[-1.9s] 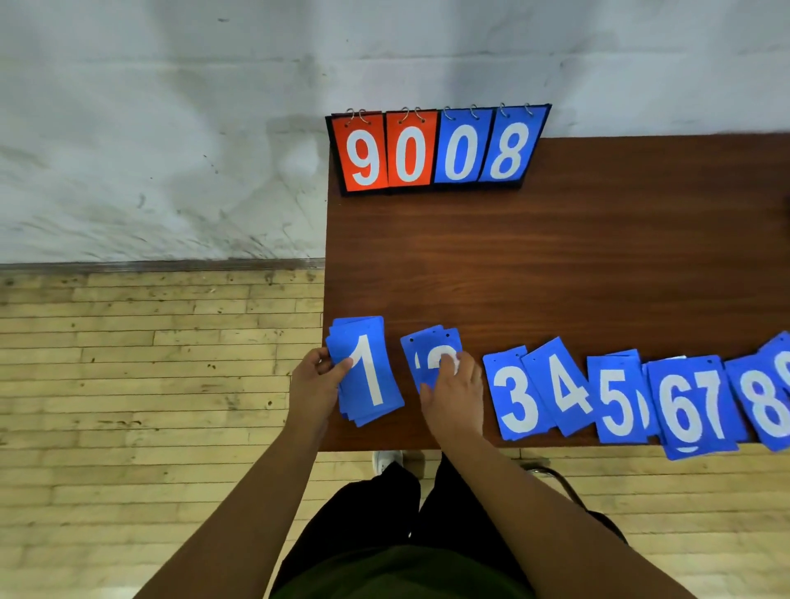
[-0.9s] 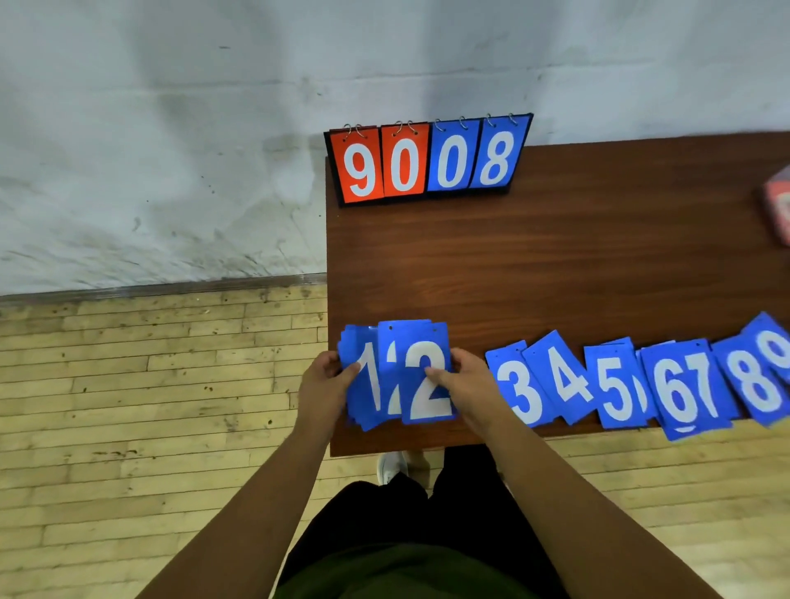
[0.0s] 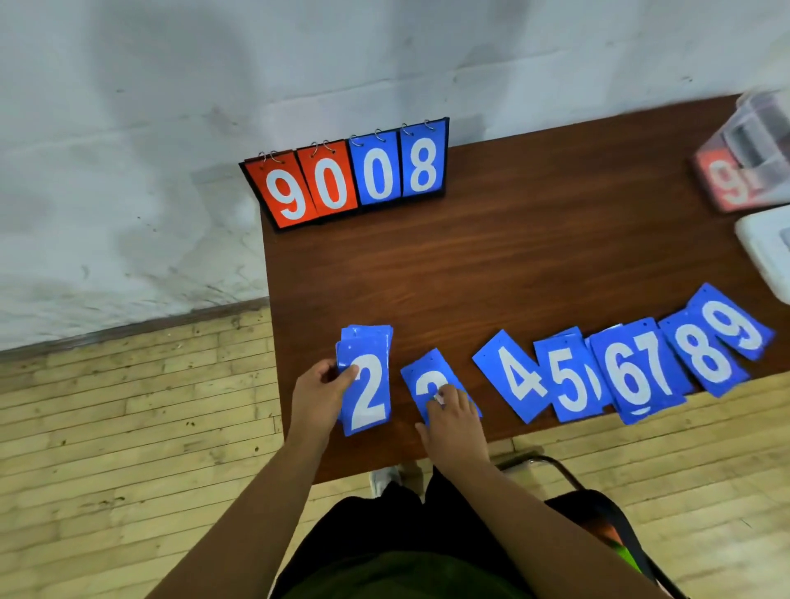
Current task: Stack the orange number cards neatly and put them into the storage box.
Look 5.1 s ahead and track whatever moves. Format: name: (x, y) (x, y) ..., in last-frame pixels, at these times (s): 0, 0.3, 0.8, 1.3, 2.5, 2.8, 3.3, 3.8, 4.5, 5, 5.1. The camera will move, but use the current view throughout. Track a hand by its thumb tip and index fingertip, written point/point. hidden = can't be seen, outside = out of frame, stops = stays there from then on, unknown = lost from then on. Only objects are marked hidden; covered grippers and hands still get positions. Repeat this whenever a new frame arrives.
stack of blue number cards: (365, 378) (360, 377) (404, 374) (426, 362) (501, 359) (476, 364) (453, 370) (522, 372) (535, 316) (514, 319) (513, 319)
blue number 3 cards: (436, 387) (425, 386) (425, 369) (429, 363) hidden hidden hidden hidden hidden hidden hidden
blue number 4 cards: (513, 375) (513, 375) (513, 375) (502, 361) (501, 358) (477, 366) (455, 370) hidden hidden hidden hidden
blue number 5 cards: (570, 375) (570, 375) (570, 375) (570, 375) (563, 363) (528, 371) (512, 373) (514, 370) (523, 322) (503, 327) (501, 327)
blue number 6 cards: (625, 373) (625, 373) (625, 373) (625, 373) (625, 373) (625, 373) (625, 373) (625, 373) (576, 341) (565, 336) (573, 327)
left hand: (355, 364)/(349, 365) (349, 368)/(347, 366) (397, 359)/(391, 358) (418, 354)/(410, 350) (488, 354)/(484, 344) (462, 358)/(456, 352) (440, 362)/(438, 356) (521, 361)/(514, 351) (528, 306)/(515, 303) (505, 311)/(501, 310) (505, 309)/(500, 309)
right hand: (417, 421)/(431, 398) (418, 407)/(451, 370) (433, 353)/(438, 357) (494, 372)/(524, 338) (561, 371)/(575, 354) (524, 396)/(533, 376) (525, 363)/(525, 355) (529, 356)/(540, 345) (574, 394)/(582, 369) (586, 327)/(588, 322) (593, 308)/(590, 308)

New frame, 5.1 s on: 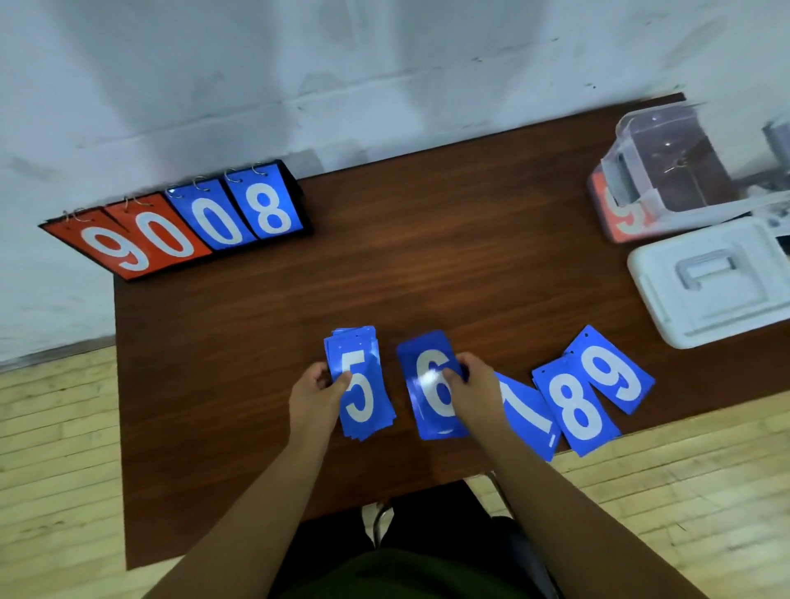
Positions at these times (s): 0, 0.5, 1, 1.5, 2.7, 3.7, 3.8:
stack of blue number cards: (359, 383) (407, 393) (396, 398) (399, 402) (444, 399) (435, 381) (456, 379)
blue number 6 cards: (433, 384) (424, 387) (439, 395) (406, 408) hidden hidden hidden
blue number 7 cards: (526, 415) (526, 415) (526, 415) (525, 416) (447, 398) (437, 381) hidden
blue number 8 cards: (575, 405) (575, 405) (575, 405) (575, 405) (575, 405) (491, 369) (469, 367)
left hand: (350, 372)/(346, 372) (398, 384)/(392, 368) (386, 386)/(383, 375) (389, 393)/(382, 375) (433, 388)/(429, 367) (430, 369)/(424, 357) (442, 368)/(438, 354)
right hand: (447, 368)/(446, 367) (438, 368)/(442, 367) (453, 383)/(457, 384) (449, 392)/(466, 377) (456, 378)/(472, 366) (500, 374)/(502, 374) (481, 377)/(488, 378)

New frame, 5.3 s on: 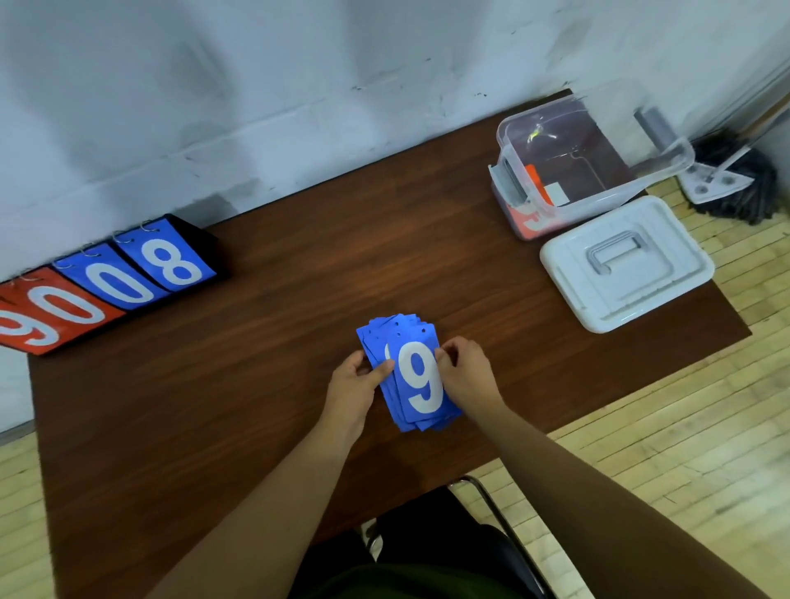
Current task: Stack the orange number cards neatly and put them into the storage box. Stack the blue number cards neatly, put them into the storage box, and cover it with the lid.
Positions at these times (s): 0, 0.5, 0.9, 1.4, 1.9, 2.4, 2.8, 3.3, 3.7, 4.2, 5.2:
stack of blue number cards: (410, 373) (375, 419) (317, 390) (296, 398) (285, 380) (269, 381) (276, 325) (470, 203) (611, 131) (583, 171) (580, 175)
blue number 9 card: (420, 374) (381, 416) (317, 383) (301, 383) (283, 384) (264, 384) (271, 326) (471, 201) (612, 130) (583, 170) (580, 175)
left hand: (394, 363)/(389, 350) (348, 377)/(332, 357) (289, 378)/(275, 363) (275, 392)/(276, 391) (266, 364)/(261, 356) (234, 347)/(244, 339) (250, 291)/(246, 257) (440, 180)/(434, 151) (529, 140)/(509, 130) (534, 171)/(507, 152) (553, 250)/(536, 266)
right hand: (439, 348)/(441, 352) (372, 403)/(369, 384) (347, 373)/(355, 359) (335, 406)/(323, 380) (319, 395)/(311, 364) (274, 408)/(283, 379) (275, 348)/(290, 328) (486, 197)/(491, 185) (625, 133)/(626, 123) (589, 165)/(599, 159) (675, 227)/(699, 214)

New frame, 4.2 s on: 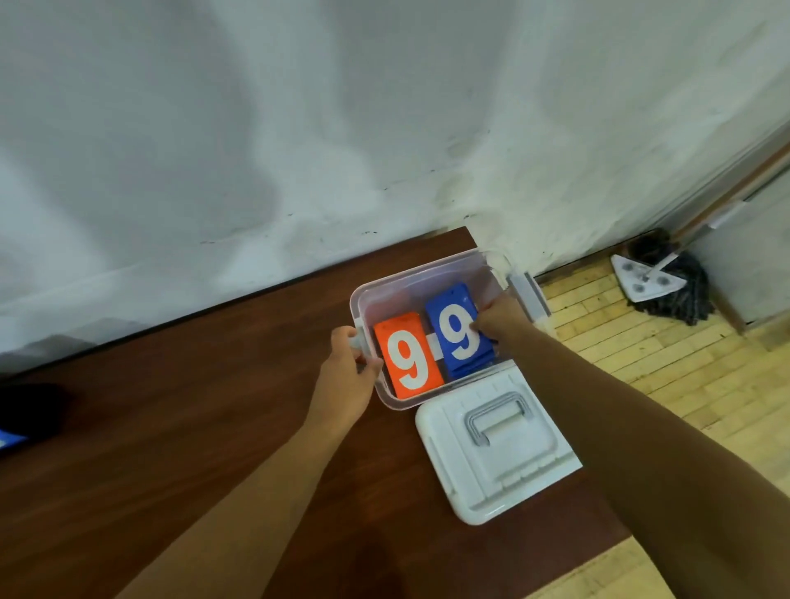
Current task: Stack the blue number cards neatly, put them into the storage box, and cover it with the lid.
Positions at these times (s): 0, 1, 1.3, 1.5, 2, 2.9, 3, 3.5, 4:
white lid with gray handle: (499, 438) (500, 432) (495, 435) (492, 454) (480, 475) (463, 321) (457, 320) (448, 320) (447, 323)
left hand: (381, 353)/(357, 326) (421, 423)/(409, 433) (437, 432)/(429, 442) (438, 457)/(409, 440) (391, 482)/(374, 442) (390, 340)/(379, 326) (383, 340)/(376, 327) (378, 344)/(347, 327) (384, 367)/(350, 343)
right hand: (466, 324)/(479, 315) (553, 400)/(582, 383) (553, 414)/(573, 402) (574, 436)/(579, 424) (602, 473)/(604, 450) (549, 300)/(540, 292) (540, 298)/(533, 289) (524, 294)/(530, 277) (523, 302)/(532, 291)

